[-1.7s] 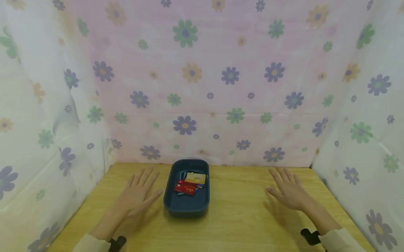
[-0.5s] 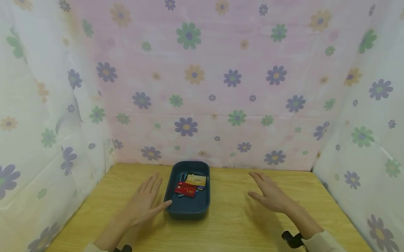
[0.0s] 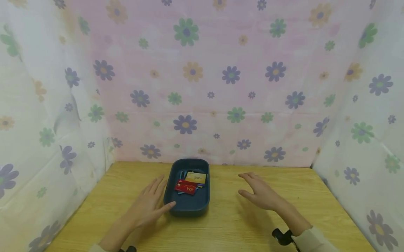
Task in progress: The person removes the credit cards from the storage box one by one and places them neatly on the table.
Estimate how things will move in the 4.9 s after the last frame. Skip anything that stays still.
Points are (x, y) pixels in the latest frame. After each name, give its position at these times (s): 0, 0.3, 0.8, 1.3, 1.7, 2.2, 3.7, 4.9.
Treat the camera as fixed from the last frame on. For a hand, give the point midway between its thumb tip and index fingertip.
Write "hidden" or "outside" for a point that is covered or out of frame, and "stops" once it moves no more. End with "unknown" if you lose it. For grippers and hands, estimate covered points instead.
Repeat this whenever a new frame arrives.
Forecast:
right hand: (234, 182) (228, 184) (217, 184) (210, 184) (205, 184) (196, 182) (183, 187) (184, 189)

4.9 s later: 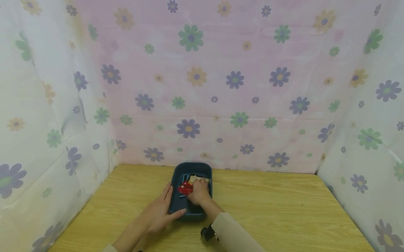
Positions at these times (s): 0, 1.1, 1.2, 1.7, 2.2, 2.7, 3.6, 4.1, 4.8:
red VIP card: (188, 189) (186, 188) (187, 188) (187, 189) (186, 188) (186, 186) (196, 183) (200, 183) (209, 183)
right hand: (186, 193) (186, 186) (186, 186) (185, 185) (185, 185) (187, 183) (196, 180) (200, 180) (209, 180)

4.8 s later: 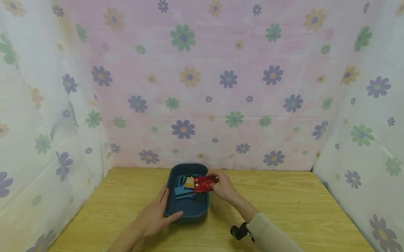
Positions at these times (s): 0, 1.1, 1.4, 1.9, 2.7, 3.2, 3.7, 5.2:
red VIP card: (205, 184) (226, 180) (227, 181) (225, 183) (220, 182) stops
right hand: (205, 181) (225, 177) (227, 178) (223, 180) (218, 180) (218, 181) (219, 179) (208, 186)

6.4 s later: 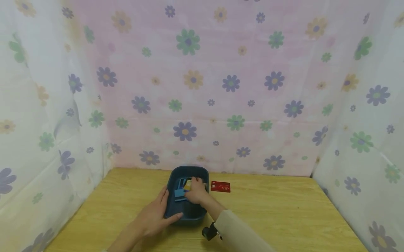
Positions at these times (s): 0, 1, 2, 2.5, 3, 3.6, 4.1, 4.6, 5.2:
gold VIP card: (190, 185) (184, 188) (183, 188) (182, 186) (182, 185) (181, 182) (185, 182) (193, 183) (203, 184)
right hand: (184, 186) (183, 189) (184, 187) (184, 181) (184, 181) (183, 178) (187, 177) (195, 178) (205, 180)

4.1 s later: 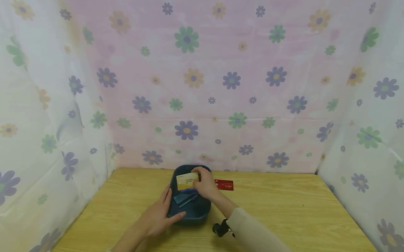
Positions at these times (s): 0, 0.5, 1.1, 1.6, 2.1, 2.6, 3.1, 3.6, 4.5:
gold VIP card: (187, 181) (195, 182) (206, 183) (212, 183) (225, 182) (238, 180) (243, 180) (247, 181) (246, 185)
right hand: (189, 176) (197, 177) (207, 178) (213, 180) (227, 178) (239, 178) (244, 177) (248, 179) (247, 182)

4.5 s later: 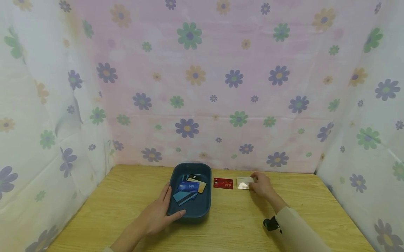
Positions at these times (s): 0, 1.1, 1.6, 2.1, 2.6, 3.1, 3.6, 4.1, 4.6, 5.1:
right hand: (246, 181) (245, 183) (244, 183) (245, 182) (243, 179) (239, 180) (233, 183) (222, 186) (213, 188) (203, 188)

